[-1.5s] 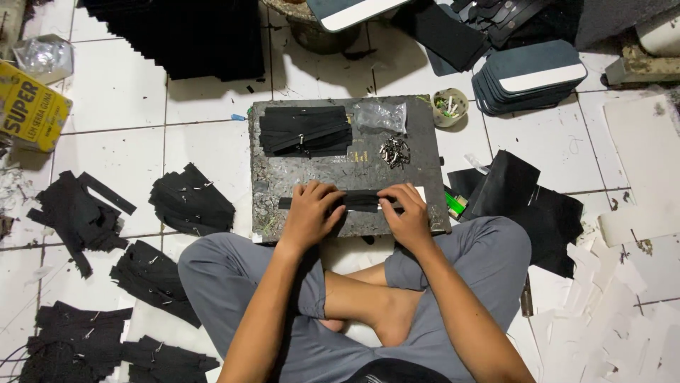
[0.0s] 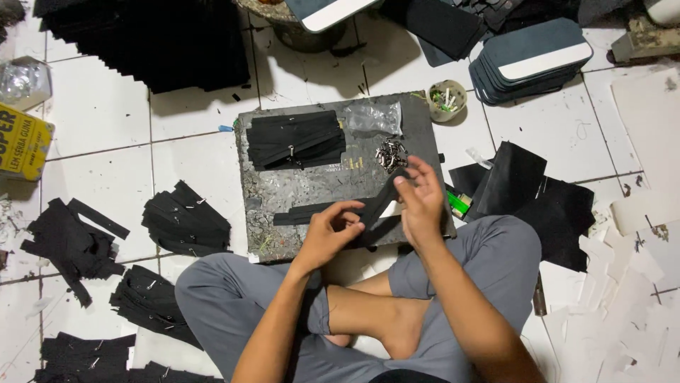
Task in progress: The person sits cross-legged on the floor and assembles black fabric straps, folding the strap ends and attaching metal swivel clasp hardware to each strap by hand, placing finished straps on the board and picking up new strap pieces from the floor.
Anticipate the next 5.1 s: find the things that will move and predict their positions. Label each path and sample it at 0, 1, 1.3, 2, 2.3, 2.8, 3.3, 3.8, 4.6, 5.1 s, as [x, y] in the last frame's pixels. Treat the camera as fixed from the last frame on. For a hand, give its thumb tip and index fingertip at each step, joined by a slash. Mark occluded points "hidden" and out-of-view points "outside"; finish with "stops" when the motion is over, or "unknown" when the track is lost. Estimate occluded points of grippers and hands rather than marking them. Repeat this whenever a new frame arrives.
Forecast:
black zipper strap: [379, 207] [355, 226] [356, 226] [353, 220] [355, 218] [358, 219] [360, 226] [362, 229] [358, 227] [357, 232]
small metal zipper slider: hidden hidden hidden hidden hidden hidden [392, 156] [383, 209] [365, 210] [361, 214]
left hand: [364, 229]/[362, 208] [354, 215]/[351, 209] [349, 211]/[350, 211] [349, 203]/[351, 203] [349, 203]/[351, 201] [353, 210]/[354, 208] [354, 213]/[354, 210] [354, 215]/[356, 215] stops
right hand: [397, 178]/[411, 158] [361, 208]/[359, 200] [361, 213]/[358, 206] [361, 205]/[359, 201] [363, 203]/[362, 199] [386, 177]/[387, 173] [393, 160]/[395, 157] [388, 205]/[392, 202] [369, 213]/[368, 201] [366, 213]/[363, 206]

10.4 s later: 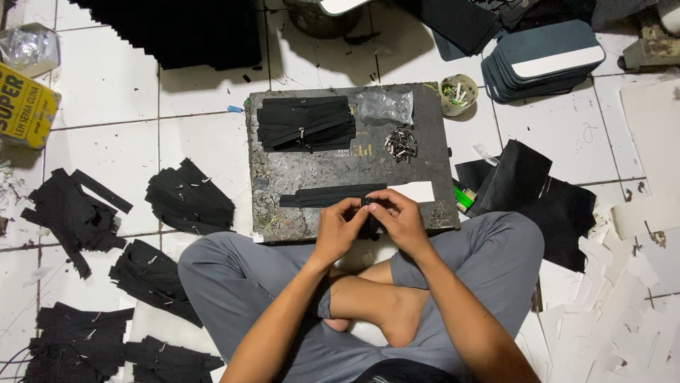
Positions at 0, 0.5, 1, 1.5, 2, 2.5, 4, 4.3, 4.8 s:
black zipper strap: [369, 222] [367, 221] [368, 221] [369, 218] [361, 212] [356, 212] [352, 199] [348, 201] [332, 189]
small metal zipper slider: hidden hidden hidden hidden hidden [358, 202] hidden hidden [338, 189]
left hand: [367, 211]/[368, 211] [366, 208]/[367, 209] [366, 208]/[368, 206] [366, 207]/[367, 206] [354, 200]/[356, 197] [349, 197]/[346, 193] [331, 187]/[331, 191] [321, 185]/[324, 189] [289, 179]/[291, 183]
right hand: [369, 208]/[368, 200] [370, 204]/[369, 199] [370, 204]/[370, 199] [370, 204]/[369, 201] [365, 213]/[367, 209] [361, 214]/[362, 206] [360, 209]/[358, 208] [359, 209]/[357, 210] [361, 194]/[355, 181]

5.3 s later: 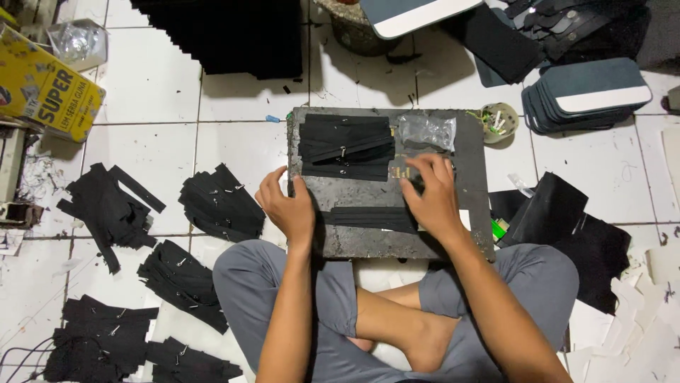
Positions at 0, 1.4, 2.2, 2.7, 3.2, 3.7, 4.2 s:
black zipper strap: hidden [398, 221] [385, 217] [402, 227] [401, 234] [397, 238] [397, 242]
left hand: [299, 179]/[287, 168] [370, 225]/[373, 213] [380, 217]/[386, 216] [396, 226]/[400, 222] [396, 225]/[397, 218] [394, 227]/[395, 228] [390, 225]/[391, 228]
right hand: [403, 181]/[406, 164] [428, 222]/[427, 221] [393, 272]/[393, 271] [421, 240]/[415, 237] [406, 228]/[407, 226] [401, 226]/[401, 219] [400, 229]/[399, 226]

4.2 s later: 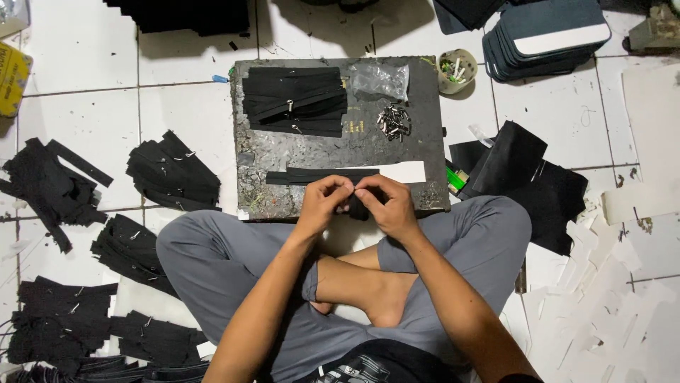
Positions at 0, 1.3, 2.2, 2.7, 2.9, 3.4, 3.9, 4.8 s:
pile of metal sliders: [393, 121] [393, 121] [393, 121] [391, 130] [388, 129] [401, 140] stops
right hand: [358, 191]/[357, 187] [407, 143]/[406, 135] [414, 133]/[412, 130] [382, 134]/[388, 119] [371, 137]/[378, 112] [409, 148]/[413, 127] [405, 147]/[400, 141] [410, 140]/[408, 136]

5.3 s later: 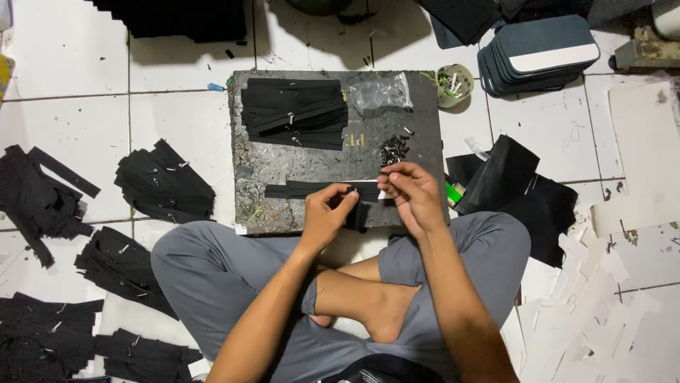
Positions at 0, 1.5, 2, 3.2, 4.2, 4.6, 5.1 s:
small metal zipper slider: [387, 177] [372, 188] [373, 190] [367, 190] [362, 196] stops
right hand: [395, 178]/[394, 167] [381, 190]/[377, 179] [379, 189]/[374, 183] [377, 184]/[369, 179] [366, 195]/[363, 190] stops

